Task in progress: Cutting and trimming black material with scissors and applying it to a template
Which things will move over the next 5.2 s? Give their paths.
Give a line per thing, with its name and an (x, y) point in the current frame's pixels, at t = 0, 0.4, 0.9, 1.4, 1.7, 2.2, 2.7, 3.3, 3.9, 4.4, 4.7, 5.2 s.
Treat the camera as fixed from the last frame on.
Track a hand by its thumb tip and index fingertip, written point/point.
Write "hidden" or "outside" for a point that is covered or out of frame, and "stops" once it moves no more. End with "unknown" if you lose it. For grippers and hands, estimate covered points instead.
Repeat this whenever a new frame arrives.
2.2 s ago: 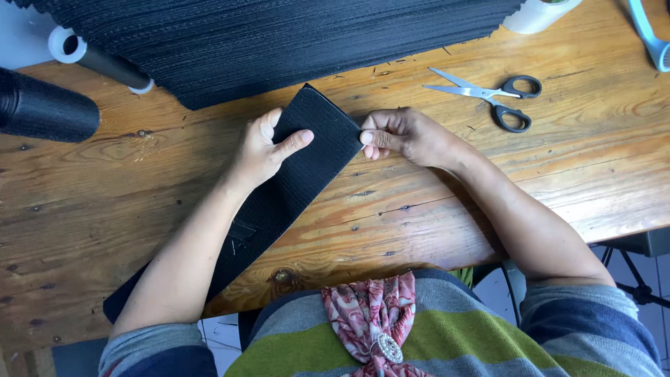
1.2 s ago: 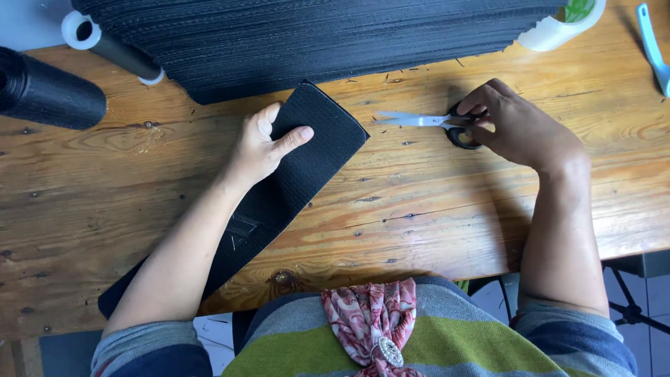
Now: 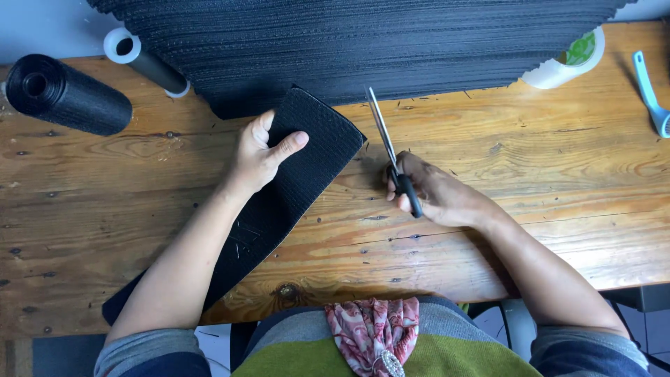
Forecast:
black-handled scissors: (394, 165) (377, 179) (375, 176) (376, 173) (376, 173) (377, 176) (380, 172) (374, 179) (374, 176) (375, 176) (375, 177) (380, 170)
right hand: (394, 200)/(390, 184) (371, 217)/(382, 195) (369, 210)/(384, 193) (368, 212)/(380, 193) (367, 211)/(381, 194) (368, 212)/(379, 200) (371, 205)/(380, 200) (365, 213)/(378, 203) (368, 211)/(378, 200) (367, 210)/(378, 201) (367, 208)/(377, 202) (373, 203)/(380, 202)

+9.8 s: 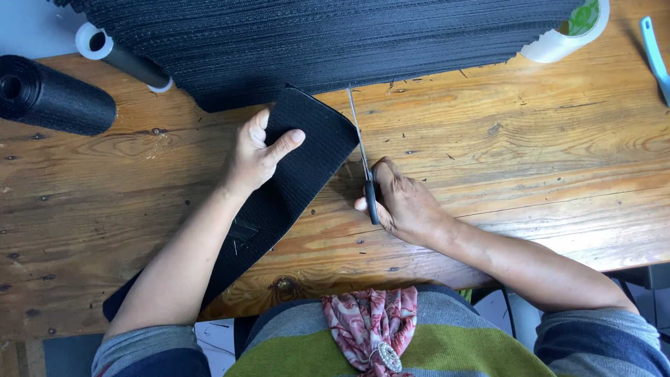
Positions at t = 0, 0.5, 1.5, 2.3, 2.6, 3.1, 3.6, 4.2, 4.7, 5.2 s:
black-handled scissors: (366, 168) (367, 166) (388, 163) (394, 167) stops
left hand: (303, 131)/(299, 117) (304, 130)/(298, 116) (304, 133)/(301, 120) (315, 137)/(304, 129) (316, 139)/(300, 136) (315, 140)/(301, 139) (316, 145)/(300, 140) (318, 146)/(305, 138) stops
right hand: (359, 200)/(373, 187) (360, 198)/(375, 187) (385, 190)/(398, 187) (393, 196)/(408, 184) (392, 202)/(410, 179) (399, 208)/(422, 177) (396, 210)/(417, 180) (394, 209)/(415, 182) (392, 207)/(414, 179) (388, 209)/(409, 181)

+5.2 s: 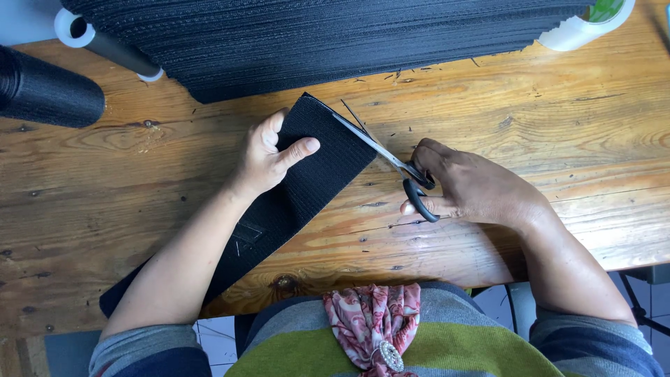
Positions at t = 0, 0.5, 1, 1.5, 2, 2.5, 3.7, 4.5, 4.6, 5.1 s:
left hand: (320, 140)/(306, 127) (317, 139)/(309, 124) (321, 142)/(311, 127) (321, 140)/(314, 125) (320, 145)/(312, 128) (323, 147)/(314, 130) (325, 153)/(315, 137) stops
right hand: (394, 210)/(416, 178) (395, 206)/(417, 175) (389, 208)/(412, 174) (395, 205)/(417, 176) (394, 207)/(417, 176) (394, 204)/(414, 174) (397, 199)/(414, 172) (399, 196)/(412, 172) (397, 197)/(411, 172) (393, 198)/(409, 173)

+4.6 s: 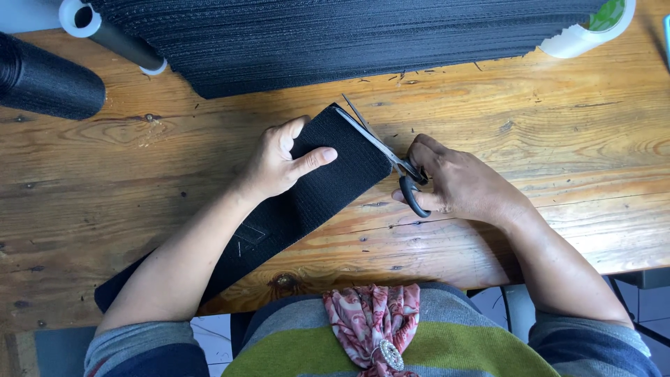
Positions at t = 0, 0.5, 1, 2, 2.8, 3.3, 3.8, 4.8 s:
left hand: (337, 153)/(322, 139) (334, 153)/(320, 138) (341, 159)/(326, 146) (340, 158)/(326, 148) (340, 159)/(327, 146) (344, 162)/(332, 147) (345, 160)/(330, 148) (352, 161)/(336, 148)

